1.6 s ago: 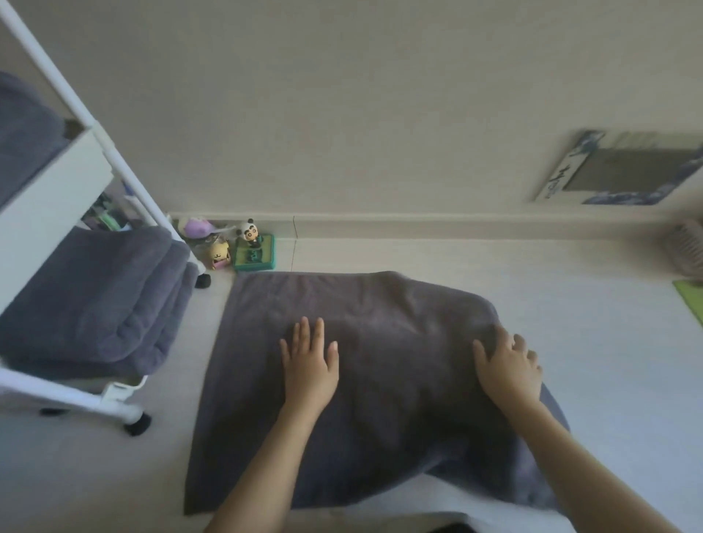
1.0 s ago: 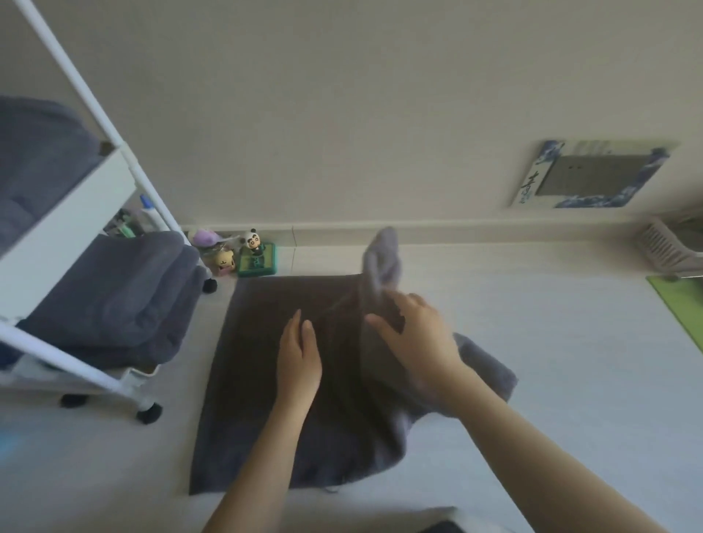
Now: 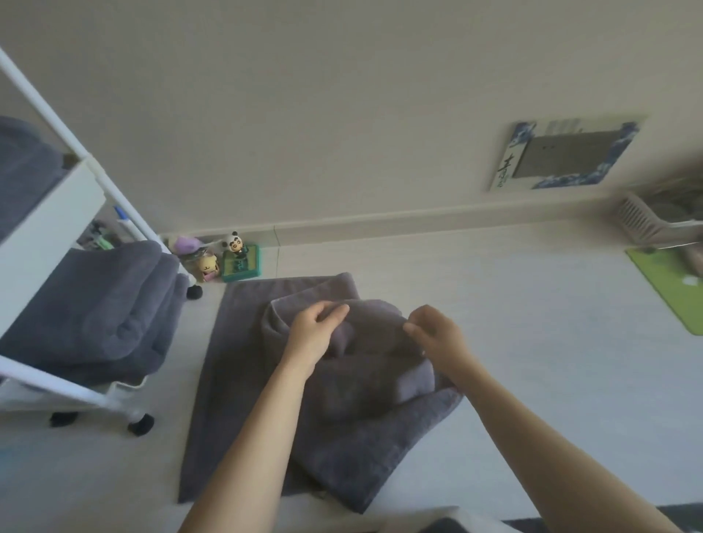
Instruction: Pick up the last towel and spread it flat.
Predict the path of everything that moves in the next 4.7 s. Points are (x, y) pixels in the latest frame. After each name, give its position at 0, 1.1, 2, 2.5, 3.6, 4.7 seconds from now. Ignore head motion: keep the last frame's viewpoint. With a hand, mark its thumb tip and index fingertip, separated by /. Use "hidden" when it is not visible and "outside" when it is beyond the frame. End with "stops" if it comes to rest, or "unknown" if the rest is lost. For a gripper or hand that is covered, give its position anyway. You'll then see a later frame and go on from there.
gray-purple towel: (335, 390) (535, 362) (562, 393) outside (696, 323) (429, 361)
left hand: (345, 305)/(345, 309) (647, 276)/(638, 283) outside outside outside (275, 298)/(272, 293)
right hand: (405, 326)/(409, 327) (698, 324)/(700, 335) outside outside outside (298, 344)/(302, 360)

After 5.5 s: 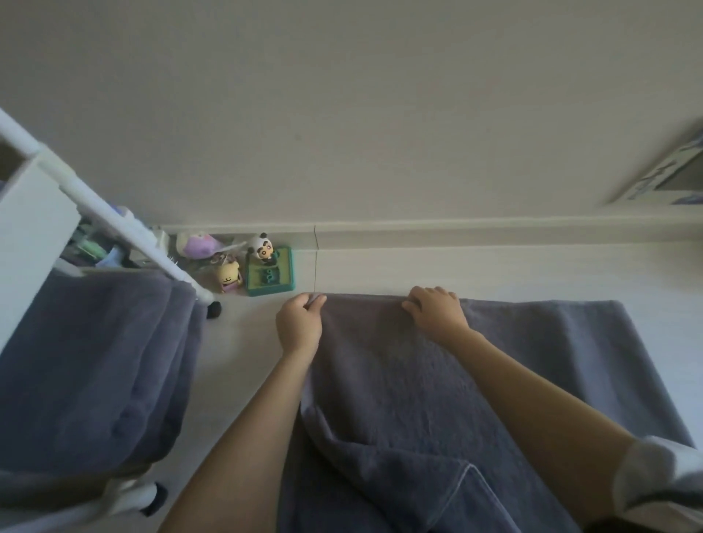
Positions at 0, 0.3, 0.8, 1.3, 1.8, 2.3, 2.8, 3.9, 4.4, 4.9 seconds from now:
gray-purple towel: (450, 418) (452, 415) (457, 416) (473, 420) (474, 429) (466, 424) (466, 424) (496, 418) (508, 400) (554, 401)
left hand: (320, 292)/(318, 302) (322, 292)/(311, 294) (390, 331)/(377, 300) (421, 328)/(404, 298) (477, 340)/(459, 305) (488, 342)/(466, 311) (432, 395)/(411, 387) (281, 489)/(276, 471) (400, 504)/(395, 475) (464, 491)/(459, 459)
right hand: (404, 297)/(412, 302) (407, 292)/(415, 296) (511, 308)/(522, 315) (550, 314)/(575, 319) (587, 314)/(612, 324) (570, 342)/(561, 312) (513, 415)/(495, 400) (437, 478)/(439, 450) (521, 461)/(511, 416) outside/(513, 457)

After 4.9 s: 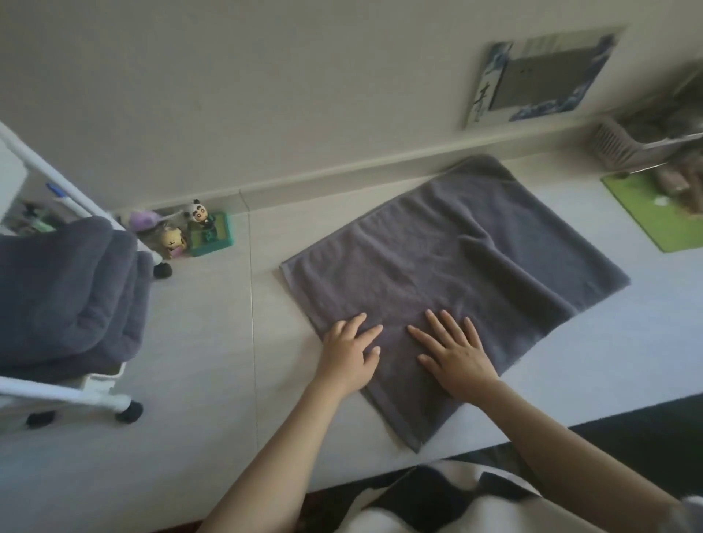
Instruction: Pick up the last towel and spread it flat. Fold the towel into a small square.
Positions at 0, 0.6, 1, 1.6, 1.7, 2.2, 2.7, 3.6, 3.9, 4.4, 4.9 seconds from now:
gray-purple towel: (445, 280) (456, 280) (459, 279) (494, 308) (492, 309) (484, 314) (485, 313) (467, 292) (475, 284) stops
left hand: (375, 348)/(376, 335) (397, 359)/(401, 357) (401, 370)/(405, 341) (434, 335)/(412, 336) (447, 328)/(426, 327) (462, 299)/(455, 286) (444, 283)/(430, 279) (426, 277)/(411, 276) (470, 313)/(455, 291) (430, 317)/(405, 294) (477, 375)/(468, 353)
right hand: (423, 353)/(411, 319) (409, 393)/(411, 373) (420, 361)/(424, 359) (509, 349)/(502, 362) (518, 347)/(513, 363) (514, 304)/(532, 315) (532, 312)/(531, 310) (522, 270)/(522, 272) (499, 303)/(489, 289) (542, 304)/(547, 279) (514, 352)/(507, 347)

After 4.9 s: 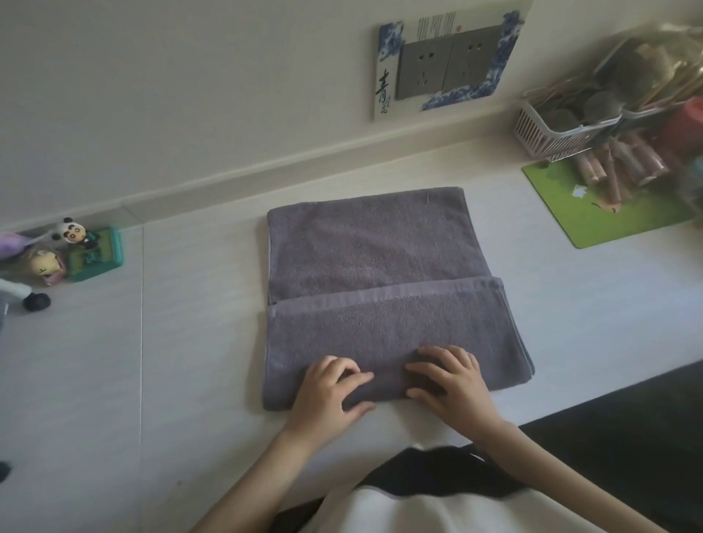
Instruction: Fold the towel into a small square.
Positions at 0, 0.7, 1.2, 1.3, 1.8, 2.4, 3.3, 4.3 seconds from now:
gray-purple towel: (384, 299) (383, 305) (388, 328) (381, 323) (377, 316) (379, 309) (387, 304) (470, 296)
left hand: (376, 400)/(370, 375) (369, 374)/(369, 369) (350, 314)/(351, 320) (345, 284)/(346, 291) (346, 265)/(330, 263) (345, 302)/(331, 272) (305, 309)/(285, 320) (471, 245)/(439, 234)
right hand: (409, 377)/(410, 365) (410, 365)/(419, 358) (398, 299)/(408, 301) (387, 269)/(402, 272) (393, 259)/(402, 256) (391, 280)/(398, 257) (359, 290)/(363, 264) (502, 270)/(482, 273)

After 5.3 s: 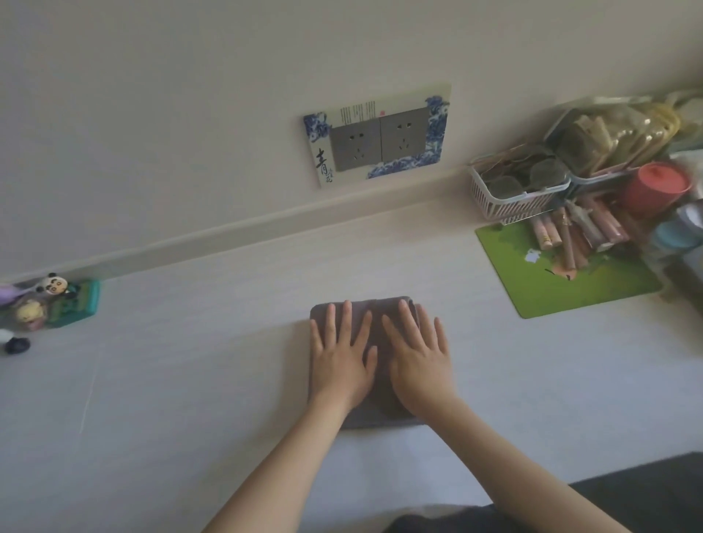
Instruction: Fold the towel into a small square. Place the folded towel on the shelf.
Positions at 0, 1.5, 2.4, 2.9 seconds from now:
gray-purple towel: (377, 365) (252, 376) hidden outside
left hand: (370, 350)/(361, 321) (216, 379)/(225, 384) unknown
right hand: (399, 352)/(392, 322) (281, 386)/(289, 366) outside outside

